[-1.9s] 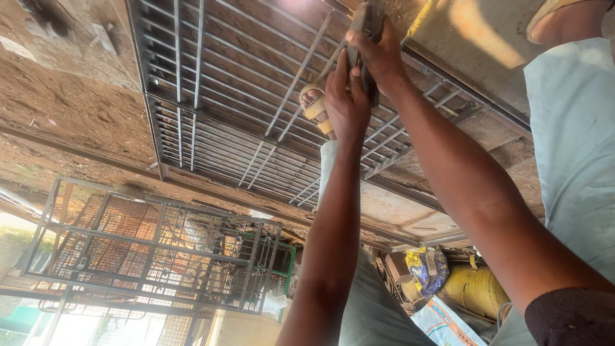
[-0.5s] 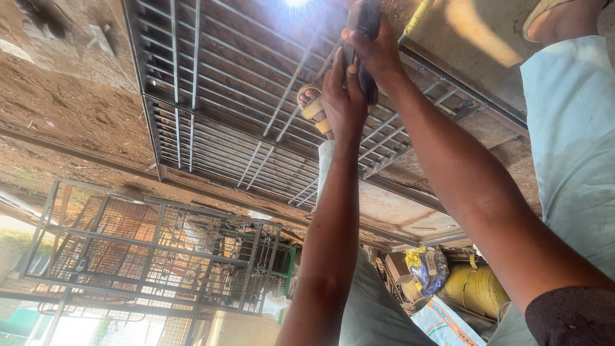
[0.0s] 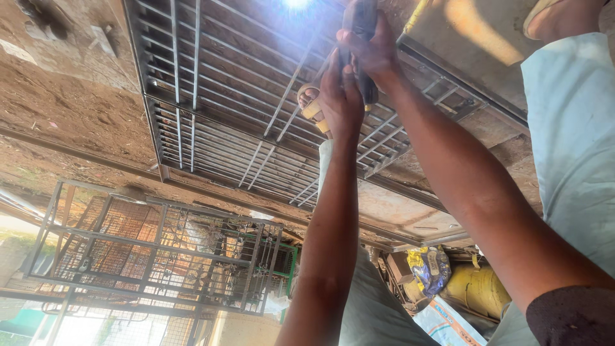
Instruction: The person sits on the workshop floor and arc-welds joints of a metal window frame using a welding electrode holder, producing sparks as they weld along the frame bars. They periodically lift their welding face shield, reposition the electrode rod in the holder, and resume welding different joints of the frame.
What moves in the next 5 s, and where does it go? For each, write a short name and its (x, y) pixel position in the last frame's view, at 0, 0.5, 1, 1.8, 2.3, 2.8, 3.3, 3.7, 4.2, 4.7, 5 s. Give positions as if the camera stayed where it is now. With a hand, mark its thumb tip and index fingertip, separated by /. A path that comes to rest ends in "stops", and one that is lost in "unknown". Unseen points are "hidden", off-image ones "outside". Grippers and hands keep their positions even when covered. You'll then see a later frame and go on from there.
welding electrode holder: (362, 27) (378, 41) (379, 40) (379, 40) (381, 39) (380, 40) (378, 45) (399, 33) (335, 65) (335, 32) (332, 19)
left hand: (347, 65)/(335, 49) (362, 80)/(351, 63) (363, 83)/(352, 66) (364, 82)/(353, 66) (366, 82)/(355, 66) (365, 82)/(353, 66) (360, 82)/(353, 65) (375, 90)/(372, 73) (353, 70)/(355, 46) (350, 28)/(343, 18) (343, 17)/(339, 4)
right hand: (328, 17)/outside (351, 38)/(370, 19) (349, 40)/(368, 18) (353, 41)/(367, 22) (354, 41)/(368, 21) (353, 41)/(367, 20) (354, 43)/(374, 20) (384, 69)/(402, 23) (345, 81)/(326, 52) (343, 48)/(326, 17) (341, 37)/(321, 5)

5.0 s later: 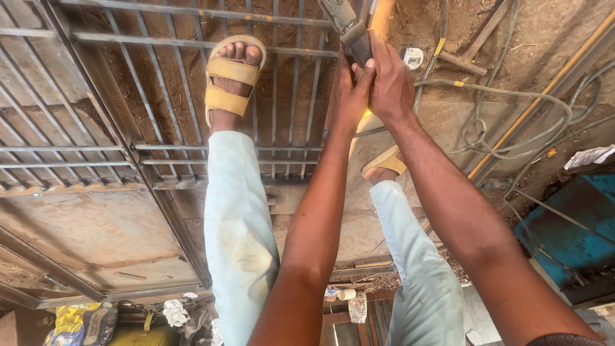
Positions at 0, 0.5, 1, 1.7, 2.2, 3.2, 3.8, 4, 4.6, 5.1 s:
welding electrode holder: (354, 37) (352, 33) (352, 34) (354, 40) (354, 42) (353, 44) (354, 46) (353, 43) (350, 59) (352, 59)
left hand: (376, 52)/(346, 30) (376, 50)/(338, 37) (374, 48)/(337, 31) (376, 44)/(342, 31) (373, 49)/(345, 32) (372, 50)/(343, 31) (369, 56)/(344, 45) (366, 60)/(345, 45) (366, 82)/(344, 63) (365, 80)/(338, 68)
right hand: (352, 58)/(372, 20) (354, 59)/(371, 23) (355, 58)/(368, 23) (355, 60)/(370, 40) (359, 57)/(371, 35) (355, 58)/(368, 33) (357, 56)/(365, 37) (352, 59)/(365, 31) (350, 79)/(366, 44) (351, 74)/(367, 38)

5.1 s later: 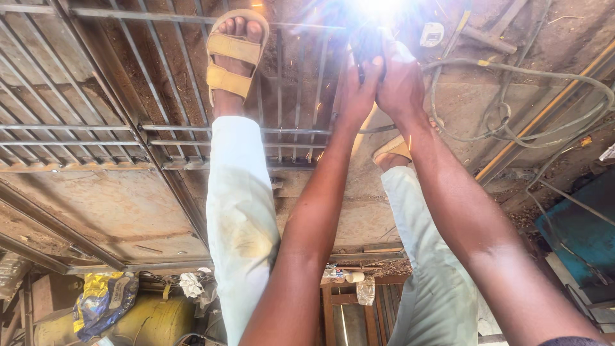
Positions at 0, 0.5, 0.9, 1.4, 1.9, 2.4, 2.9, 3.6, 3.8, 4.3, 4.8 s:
welding electrode holder: (364, 37) (366, 34) (367, 35) (368, 37) (421, 51) (424, 22) outside (386, 24) (384, 26) (373, 64) (419, 149)
left hand: (379, 60)/(351, 45) (381, 58)/(351, 39) (381, 58)/(350, 41) (380, 57)/(351, 38) (382, 86)/(380, 54) (384, 100)/(376, 41) (372, 76)/(358, 13) (365, 101)/(349, 42) (364, 103)/(344, 43) (357, 122)/(336, 78) (377, 195)/(368, 156)
right hand: (362, 53)/(381, 13) (360, 54)/(380, 15) (361, 52)/(378, 9) (362, 54)/(378, 17) (409, 61)/(426, 36) (426, 0)/(419, 1) outside (376, 16)/(370, 20) (372, 19)/(366, 22) (360, 58)/(359, 63) (417, 144)/(427, 132)

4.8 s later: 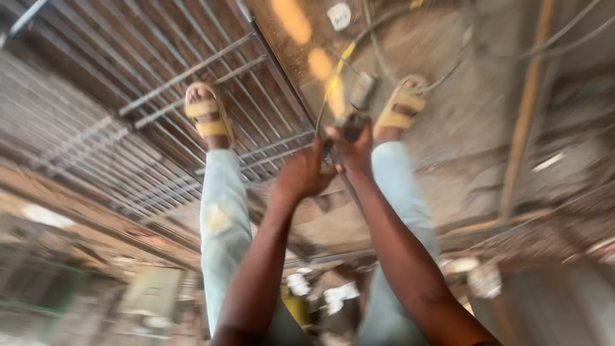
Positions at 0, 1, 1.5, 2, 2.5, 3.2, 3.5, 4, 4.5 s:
welding electrode holder: (354, 120) (425, 207) (369, 325) (347, 225) (359, 220) (362, 211) stops
left hand: (338, 171)/(322, 142) (451, 221)/(439, 199) outside/(407, 321) (366, 229)/(363, 226) (369, 222)/(368, 217) (375, 213)/(374, 209) (374, 220)/(372, 218) (374, 221)/(373, 218) (375, 216)/(374, 212)
right hand: (325, 121)/(348, 104) (403, 244)/(393, 196) (390, 336)/(372, 300) (363, 213)/(330, 222) (369, 227)/(349, 213) (374, 211)/(359, 206) stops

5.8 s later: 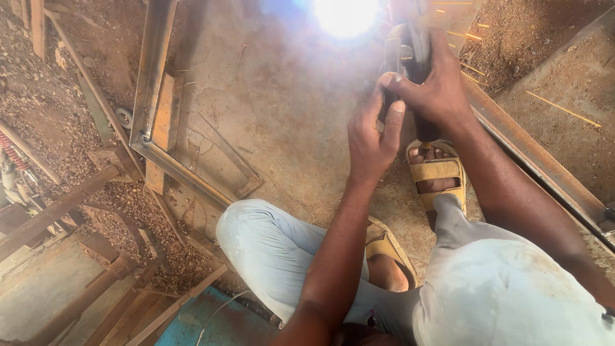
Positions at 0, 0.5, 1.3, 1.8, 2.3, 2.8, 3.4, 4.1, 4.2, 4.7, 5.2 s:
welding electrode holder: (409, 52) (411, 53) (413, 55) (412, 56) (420, 74) (418, 77) (415, 79) (415, 85) stops
left hand: (400, 103)/(384, 76) (397, 105)/(386, 77) (398, 105)/(384, 78) (395, 113)/(384, 89) (403, 136)/(390, 112) (400, 132)/(386, 110) (401, 133)/(385, 104) (401, 134)/(388, 104) (401, 135)/(386, 104) (400, 138)/(386, 108) (398, 135)/(389, 120)
right hand: (386, 79)/(411, 41) (385, 77)/(408, 36) (384, 82)/(408, 39) (384, 86)/(427, 41) (392, 114)/(422, 72) (391, 107)/(416, 64) (393, 108)/(414, 60) (392, 109)/(418, 59) (392, 109)/(416, 61) (389, 110)/(412, 65) (387, 110)/(417, 65)

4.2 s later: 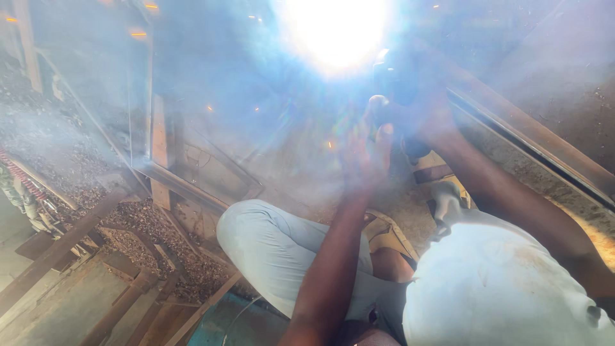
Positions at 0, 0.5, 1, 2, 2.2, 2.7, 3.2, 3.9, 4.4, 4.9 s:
welding electrode holder: (399, 75) (400, 75) (400, 77) (397, 75) (398, 75) (398, 83) (386, 104) (406, 76) (427, 58) (407, 64)
left hand: (391, 128)/(373, 98) (390, 131)/(373, 102) (388, 128)/(378, 114) (386, 129)/(368, 105) (386, 128)/(373, 105) (378, 127)/(367, 104) (428, 120)/(433, 105) (425, 95)/(448, 68) (438, 83)/(456, 62) (427, 83)/(440, 59)
right hand: (379, 102)/(398, 50) (376, 104)/(394, 56) (374, 104)/(400, 55) (371, 104)/(404, 37) (373, 107)/(409, 44) (372, 106)/(409, 56) (415, 139)/(385, 94) (433, 104)/(408, 67) (465, 85)/(468, 66) (438, 91)/(408, 54)

